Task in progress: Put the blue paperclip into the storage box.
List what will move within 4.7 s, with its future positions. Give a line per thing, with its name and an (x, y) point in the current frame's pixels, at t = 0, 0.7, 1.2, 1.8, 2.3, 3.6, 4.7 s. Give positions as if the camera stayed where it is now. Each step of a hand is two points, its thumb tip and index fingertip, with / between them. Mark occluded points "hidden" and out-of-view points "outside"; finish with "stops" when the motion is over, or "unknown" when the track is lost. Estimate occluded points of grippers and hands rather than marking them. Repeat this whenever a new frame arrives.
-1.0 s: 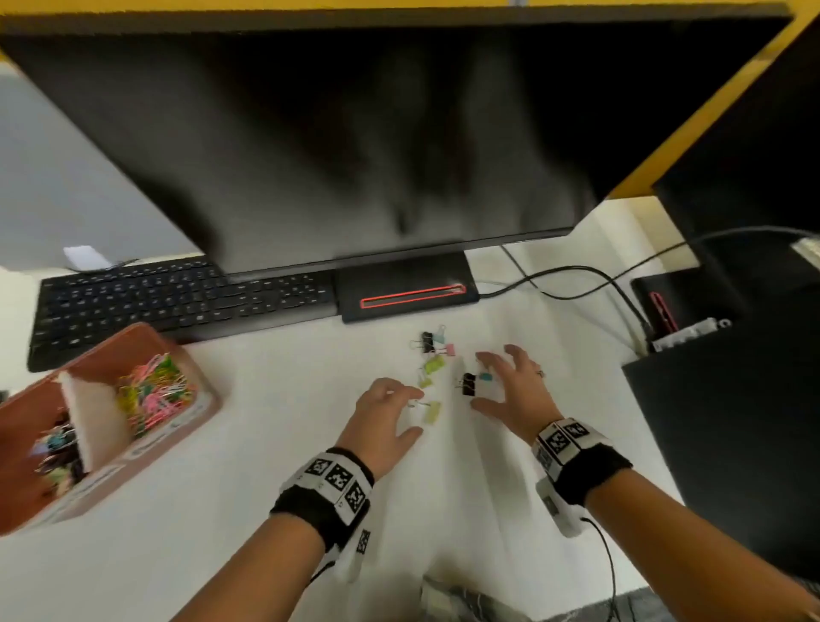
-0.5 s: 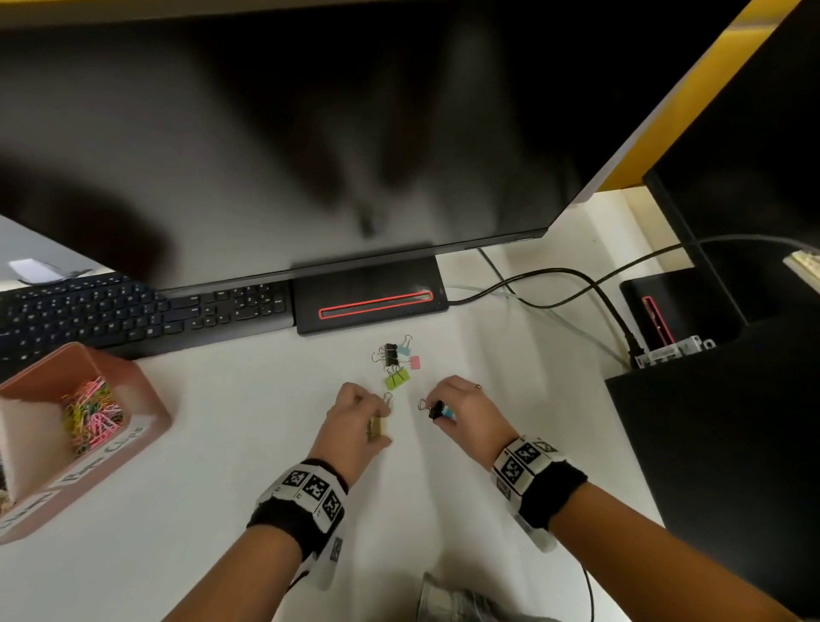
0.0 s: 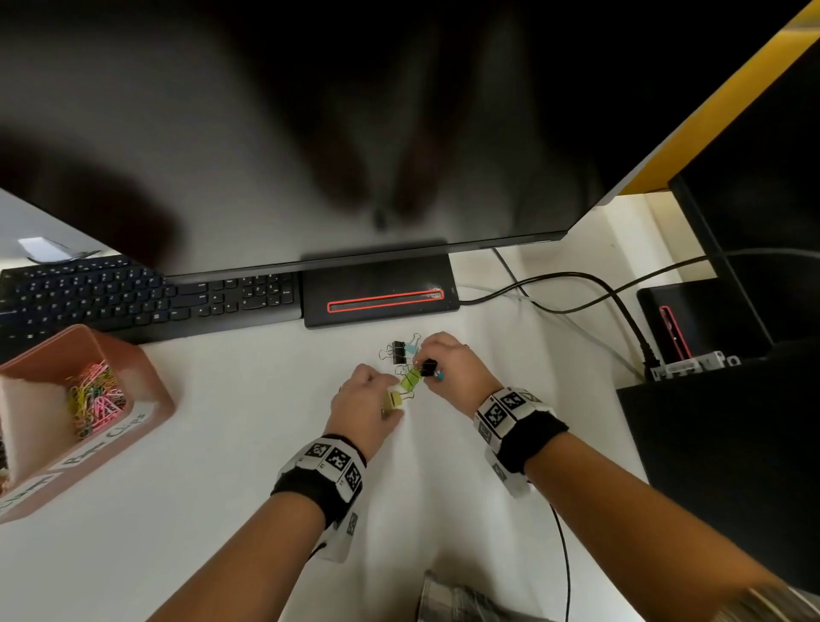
yellow binder clip: (393, 400) (311, 421) outside outside outside outside hidden
black and teal binder clip pair: (430, 369) (400, 400) outside hidden hidden hidden hidden
lime green binder clip: (410, 380) (410, 380) (410, 380) (417, 403) (422, 423) (426, 405) (38, 434)
pink binder clip: (422, 361) (422, 361) (422, 361) (422, 361) (335, 456) (362, 405) hidden
light blue binder clip: (411, 348) (411, 348) (411, 348) (411, 348) (411, 348) (415, 409) outside
black binder clip: (398, 351) (398, 351) (398, 351) (398, 351) (398, 351) (398, 351) outside
left hand: (401, 410)/(399, 380) (314, 433)/(308, 423) outside (223, 452)/(234, 422) (328, 459)/(331, 455) (362, 409)/(370, 355) outside
right hand: (430, 378)/(417, 367) (398, 411)/(386, 396) outside (323, 422)/(318, 383) (414, 434)/(407, 419) (406, 421)/(409, 405) outside

